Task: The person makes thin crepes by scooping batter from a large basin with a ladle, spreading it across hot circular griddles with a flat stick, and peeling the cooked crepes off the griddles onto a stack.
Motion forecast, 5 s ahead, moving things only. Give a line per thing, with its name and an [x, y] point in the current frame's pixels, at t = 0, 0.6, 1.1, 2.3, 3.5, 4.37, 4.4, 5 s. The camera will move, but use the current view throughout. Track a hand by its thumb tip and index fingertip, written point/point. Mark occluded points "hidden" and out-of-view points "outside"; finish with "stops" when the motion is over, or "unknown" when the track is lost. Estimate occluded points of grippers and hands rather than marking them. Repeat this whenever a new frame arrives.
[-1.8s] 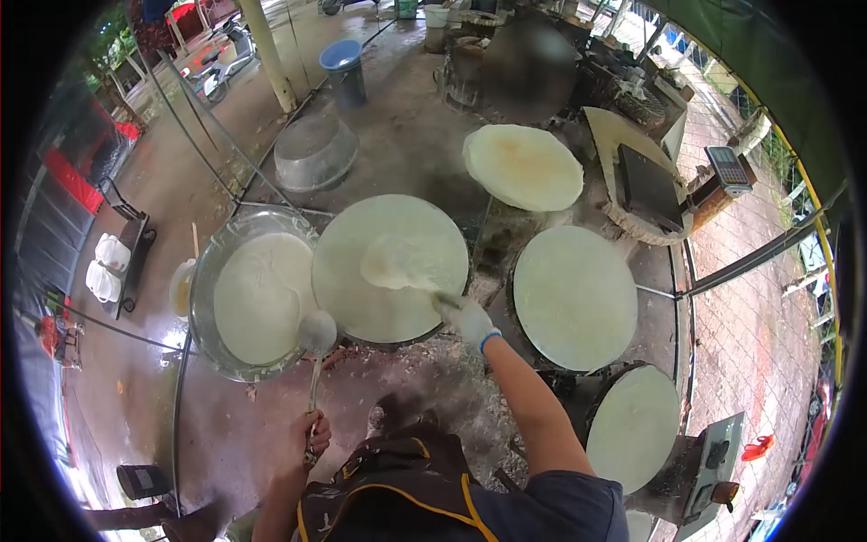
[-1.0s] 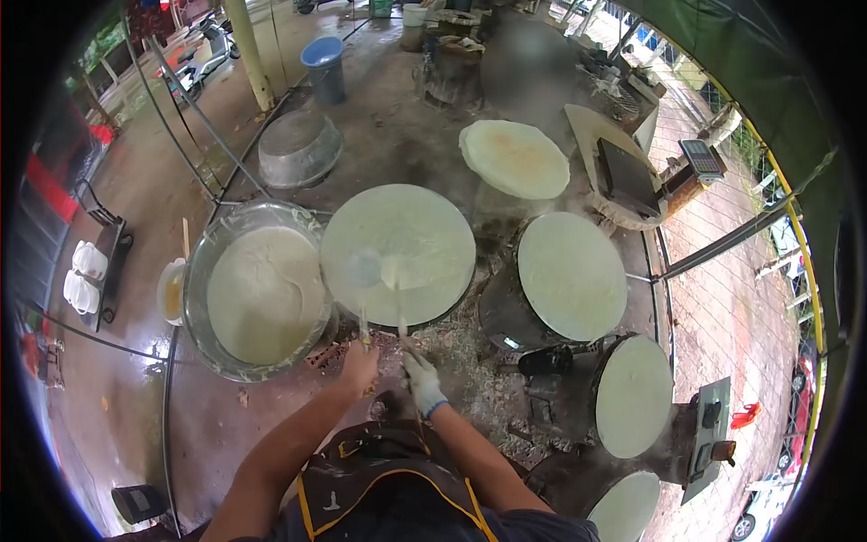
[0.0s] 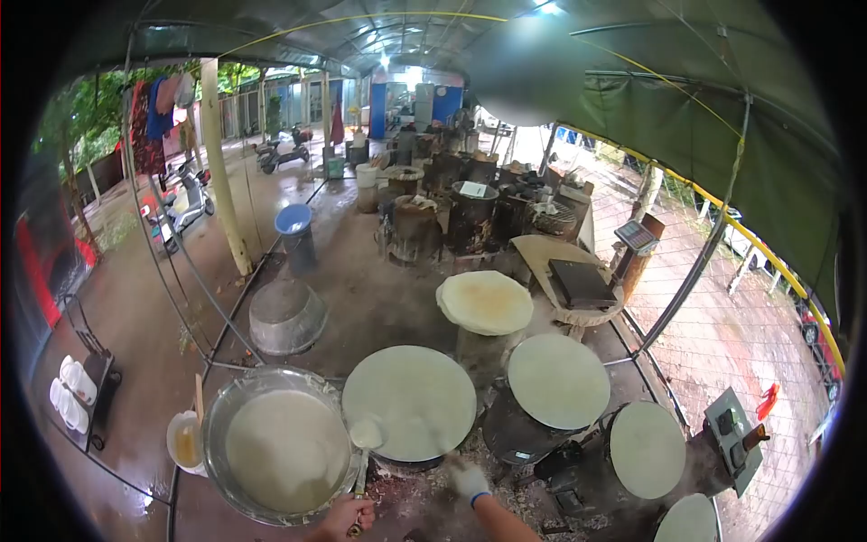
long-handled metal ladle: [363, 466] outside hidden hidden hidden hidden hidden outside
flat wooden spreading stick: [440, 447] outside hidden hidden hidden hidden hidden outside
left hand: [372, 500]/[370, 505] outside unknown
right hand: [453, 464]/[455, 459] outside unknown

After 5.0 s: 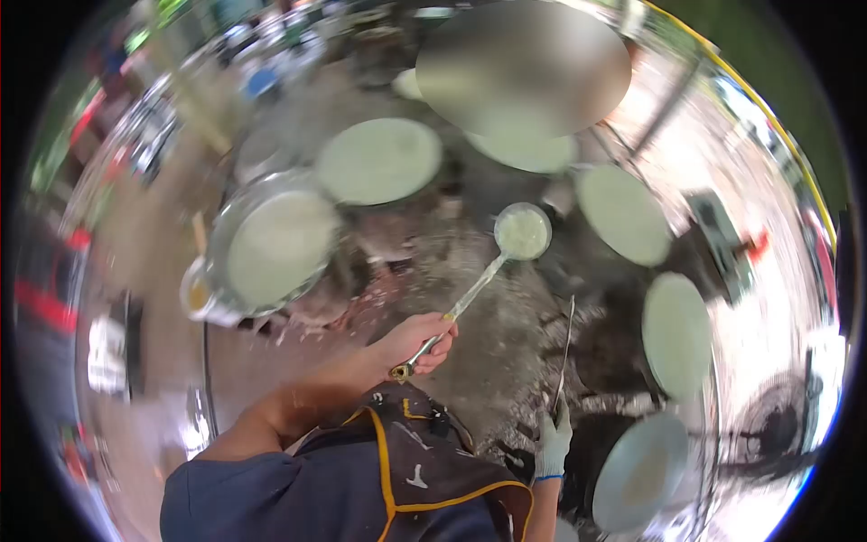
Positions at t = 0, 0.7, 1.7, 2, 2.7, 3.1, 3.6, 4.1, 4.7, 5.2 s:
long-handled metal ladle: [485, 278] [246, 243] [191, 115] [285, 193] outside outside outside outside [573, 537] [579, 525]
flat wooden spreading stick: [564, 369] [281, 219] [219, 109] [333, 206] outside outside outside outside outside outside
left hand: [451, 324]/[449, 336] [243, 268]/[242, 269] [192, 145]/[191, 145] [265, 230]/[261, 227] outside outside outside [576, 514]/[581, 533] [560, 498]/[573, 508] [536, 514]/[541, 512]
right hand: [546, 413]/[560, 396] [285, 222]/[292, 220] [220, 119]/[222, 121] [326, 221]/[341, 214] outside outside outside outside outside outside

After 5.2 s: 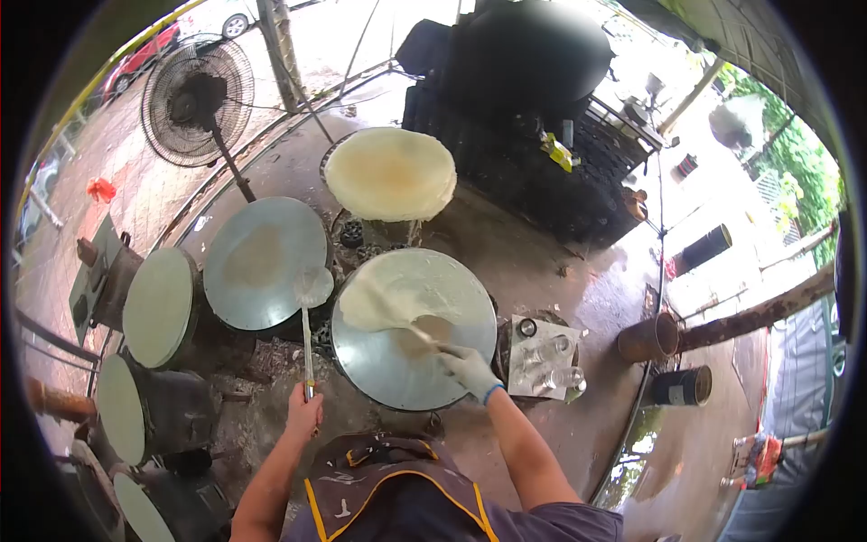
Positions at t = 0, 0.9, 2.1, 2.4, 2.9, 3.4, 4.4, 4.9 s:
long-handled metal ladle: [306, 332] [342, 387] [310, 413] [206, 413] [208, 446] [265, 482] [375, 470] [353, 453]
flat wooden spreading stick: [423, 336] [454, 303] [384, 427] [370, 419] [365, 423] [429, 433] [486, 406] [500, 392]
left hand: [320, 394]/[317, 387] [354, 455]/[341, 442] [307, 480]/[299, 465] [243, 489]/[241, 474] [232, 503]/[234, 493] [286, 530]/[286, 521] [378, 520]/[380, 511] [356, 500]/[358, 493]
right hand: [443, 349]/[440, 343] [466, 319]/[461, 318] [388, 449]/[386, 439] [357, 434]/[360, 425] [359, 439]/[360, 435] [425, 454]/[423, 449] [498, 435]/[499, 425] [492, 413]/[497, 400]

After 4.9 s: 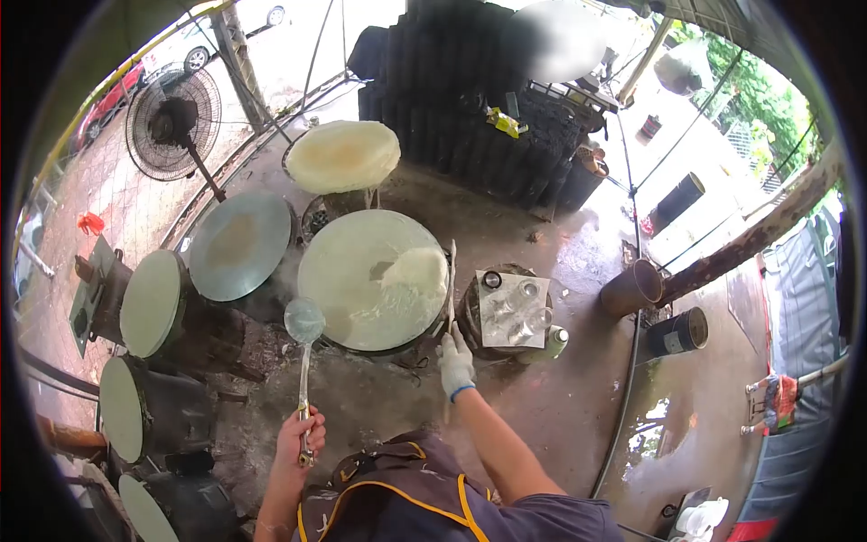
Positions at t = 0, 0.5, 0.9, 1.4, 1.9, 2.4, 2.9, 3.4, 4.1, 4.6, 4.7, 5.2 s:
long-handled metal ladle: [305, 366] [329, 360] [338, 367] [361, 321] [344, 339] [362, 351] [364, 362] [337, 378] [239, 298] [233, 213] [241, 221] [220, 211]
flat wooden spreading stick: [451, 314] [416, 292] [432, 285] [398, 337] [395, 344] [449, 401] [396, 374] [396, 388] [410, 318] [280, 249] [263, 242] [261, 237]
left hand: [310, 418]/[312, 411] [328, 407]/[333, 403] [342, 408]/[343, 409] [377, 368]/[374, 368] [343, 387]/[345, 386] [366, 395]/[365, 394] [383, 393]/[379, 396] [340, 421]/[347, 418] [237, 350]/[247, 344] [226, 252]/[227, 248] [228, 256]/[230, 250] [202, 245]/[205, 238]
right hand: [446, 336]/[451, 325] [425, 307]/[423, 301] [436, 292]/[432, 285] [412, 361]/[410, 354] [418, 362]/[419, 348] [470, 431]/[470, 413] [410, 404]/[406, 392] [424, 407]/[418, 392] [418, 328]/[416, 346] [274, 267]/[284, 260] [257, 265]/[270, 251] [248, 257]/[258, 252]

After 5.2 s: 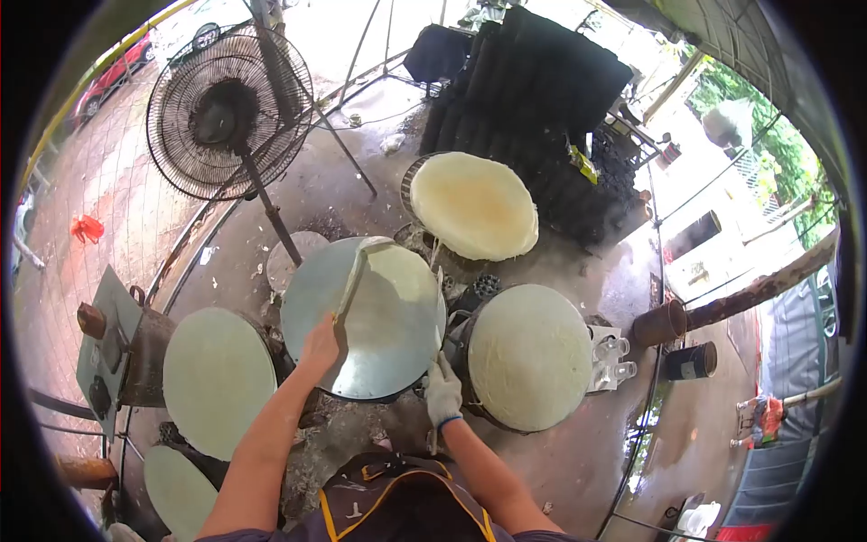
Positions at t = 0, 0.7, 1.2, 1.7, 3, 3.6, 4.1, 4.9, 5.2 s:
long-handled metal ladle: [352, 282] [314, 291] [286, 317] [277, 358] [264, 460] [247, 475] [218, 508] [285, 509] [335, 493]
flat wooden spreading stick: [439, 332] [409, 326] [365, 317] [412, 303] [397, 295] [417, 386] [342, 438] [387, 440] [435, 401]
left hand: [330, 332]/[330, 320] [276, 342]/[285, 315] [254, 369]/[260, 348] [258, 419]/[256, 392] [318, 489]/[309, 482] [291, 521]/[285, 508] outside outside outside/[371, 537]
right hand: [428, 360]/[431, 348] [404, 337]/[406, 325] [378, 336]/[375, 329] [405, 310]/[402, 305] [409, 298]/[408, 302] [430, 402]/[422, 397] [337, 460]/[340, 449] [403, 458]/[398, 453] [446, 420]/[442, 410]

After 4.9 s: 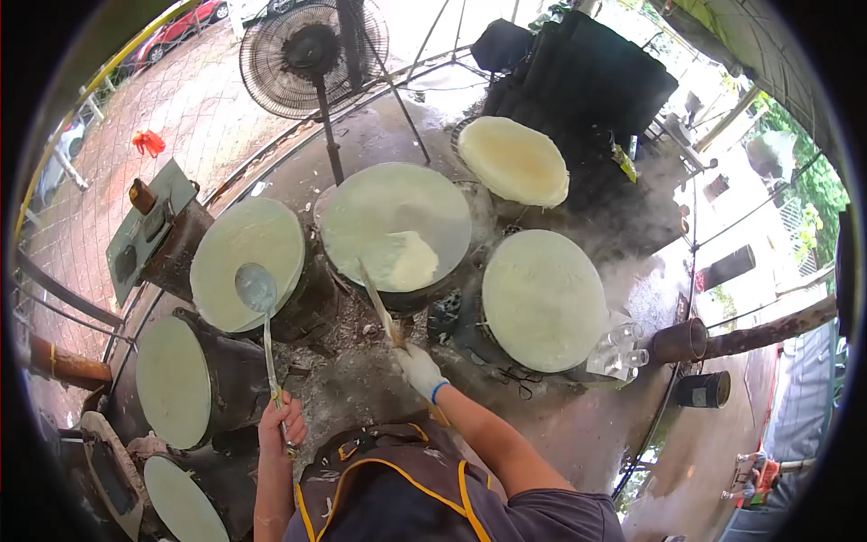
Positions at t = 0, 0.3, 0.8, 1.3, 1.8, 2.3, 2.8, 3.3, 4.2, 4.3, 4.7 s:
long-handled metal ladle: [267, 339] [323, 320] [329, 305] [317, 305] [350, 303] [361, 296] [375, 258] [305, 317] [144, 463] [142, 463] hidden
flat wooden spreading stick: [389, 325] [444, 300] [449, 328] [462, 278] [440, 251] [451, 241] [420, 279] [397, 301] [151, 327] [158, 307] [150, 320]
left hand: [283, 407]/[286, 400] [337, 395]/[339, 389] [341, 378]/[342, 365] [319, 369]/[320, 357] [347, 350]/[352, 349] [371, 339]/[367, 344] [392, 295]/[389, 297] [322, 354]/[314, 368] [162, 478]/[162, 478] [160, 478]/[159, 478] unknown
right hand: [400, 345]/[396, 345] [450, 320]/[449, 315] [459, 341]/[457, 335] [456, 276]/[462, 264] [448, 261]/[447, 253] [454, 241]/[447, 237] [434, 298]/[428, 293] [406, 321]/[402, 309] [159, 346]/[158, 331] [161, 331]/[162, 319] [157, 337]/[156, 327]

